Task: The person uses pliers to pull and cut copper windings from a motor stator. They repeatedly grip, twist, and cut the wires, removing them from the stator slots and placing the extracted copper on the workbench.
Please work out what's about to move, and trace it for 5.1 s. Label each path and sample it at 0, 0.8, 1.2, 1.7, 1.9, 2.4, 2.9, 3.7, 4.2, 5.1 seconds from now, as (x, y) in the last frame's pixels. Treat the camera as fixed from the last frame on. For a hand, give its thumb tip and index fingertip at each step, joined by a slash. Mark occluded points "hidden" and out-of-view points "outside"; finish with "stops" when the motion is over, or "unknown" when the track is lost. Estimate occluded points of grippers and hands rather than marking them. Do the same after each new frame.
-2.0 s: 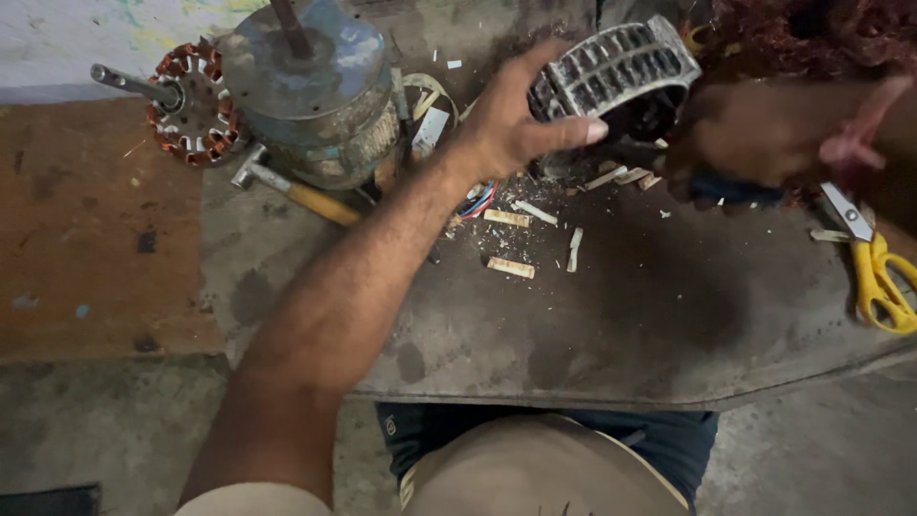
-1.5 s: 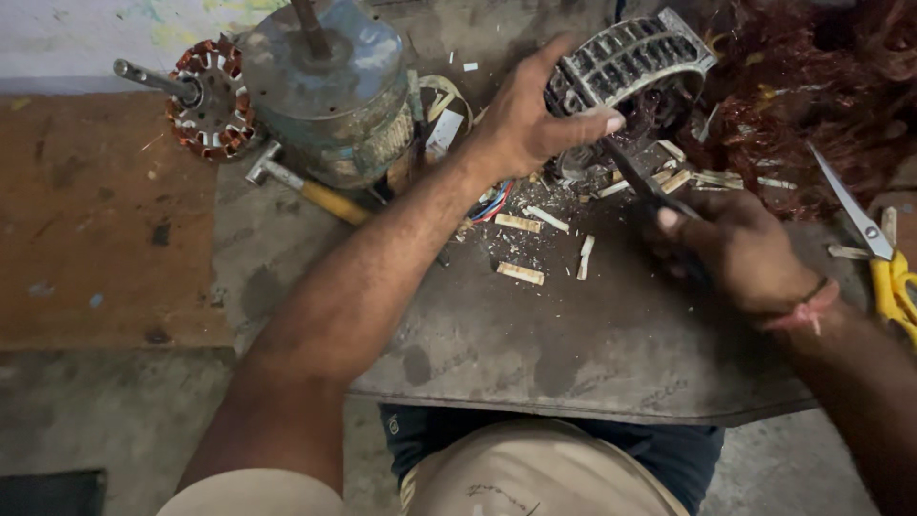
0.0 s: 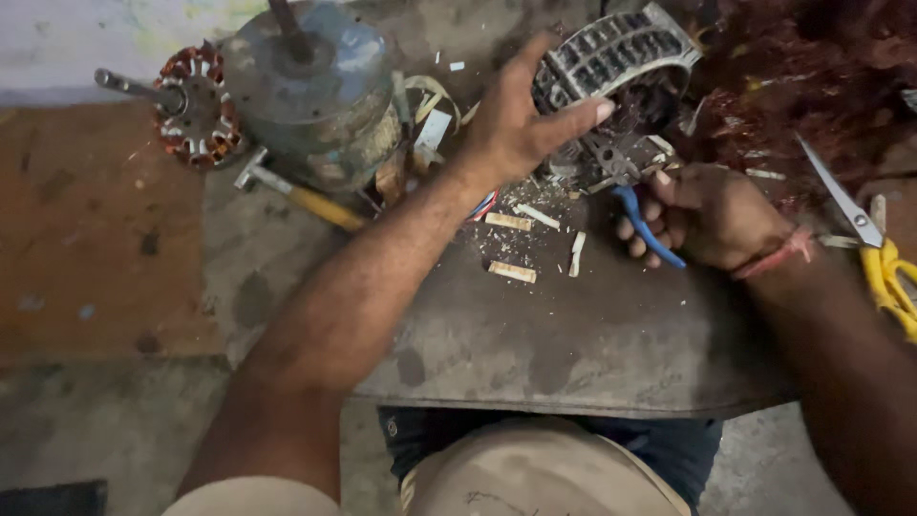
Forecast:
blue-handled pliers: (630, 189) (597, 181) (637, 183) (632, 203) (661, 216) (657, 227) (656, 223) (640, 203) (657, 195) (642, 208)
left hand: (602, 116)/(580, 53) (590, 120)/(547, 34) (597, 126)/(581, 59) (599, 123)/(578, 58) (591, 126)/(577, 60) (590, 138)/(577, 62) (591, 136)/(579, 54) (594, 120)/(579, 41) (599, 120)/(577, 39) (597, 115)/(579, 62)
right hand: (648, 172)/(634, 208) (592, 151)/(579, 158) (686, 202)/(664, 200) (652, 207)/(661, 237) (703, 236)/(718, 258) (683, 244)/(670, 260) (670, 234)/(666, 246) (666, 237)/(650, 243) (686, 239)/(677, 228) (663, 263)/(660, 225)

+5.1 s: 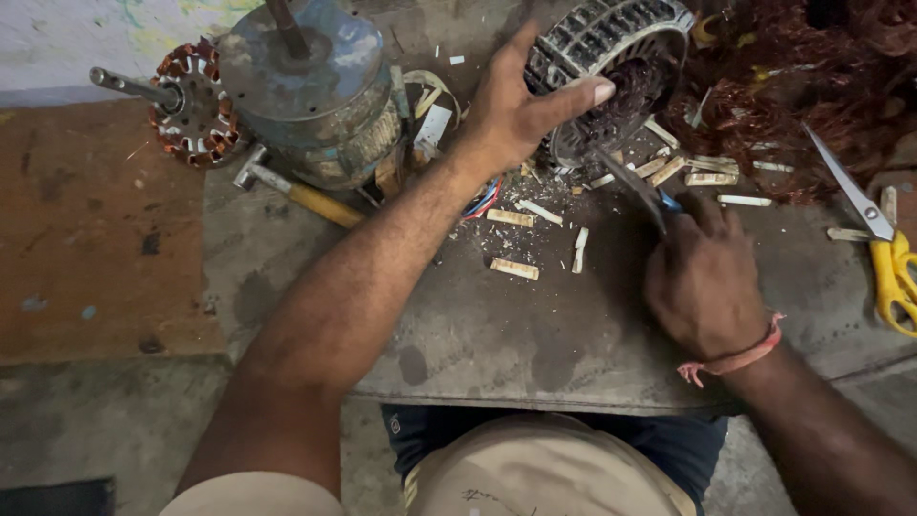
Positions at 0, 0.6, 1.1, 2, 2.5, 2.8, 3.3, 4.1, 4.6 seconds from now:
blue-handled pliers: (648, 198) (628, 174) (655, 171) (614, 143) (635, 153) (615, 145) (623, 170) (632, 169) (609, 163)
left hand: (601, 101)/(584, 45) (603, 97)/(589, 25) (583, 99)/(572, 26) (593, 105)/(562, 31) (598, 117)/(571, 23) (600, 112)/(578, 37) (609, 118)/(565, 24) (586, 98)/(564, 28) (600, 93)/(561, 32)
right hand: (669, 254)/(666, 215) (639, 239)/(648, 195) (671, 153)/(660, 200) (612, 174)/(636, 146) (635, 188)/(645, 185) (633, 193)/(651, 173) (630, 231)/(657, 221) (645, 155)/(640, 194) (624, 226)/(637, 171)

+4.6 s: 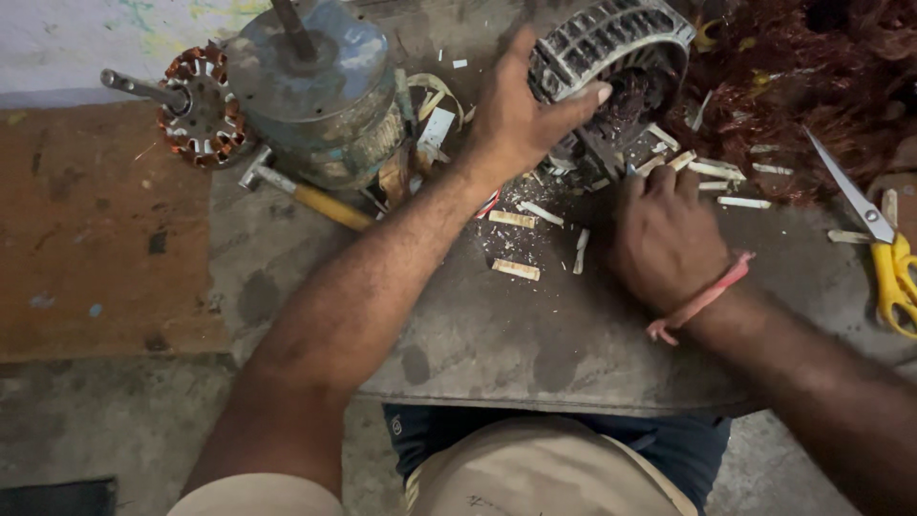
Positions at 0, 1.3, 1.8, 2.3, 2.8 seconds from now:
blue-handled pliers: (609, 165) (603, 127) (611, 146) (710, 183) (697, 169)
left hand: (600, 96)/(562, 37) (601, 104)/(554, 34) (616, 116)/(574, 57) (578, 107)/(573, 51) (544, 78)/(571, 26)
right hand: (625, 227)/(637, 173) (609, 173)/(625, 141) (606, 175)/(614, 171) (705, 188)/(748, 182) outside/(658, 21)

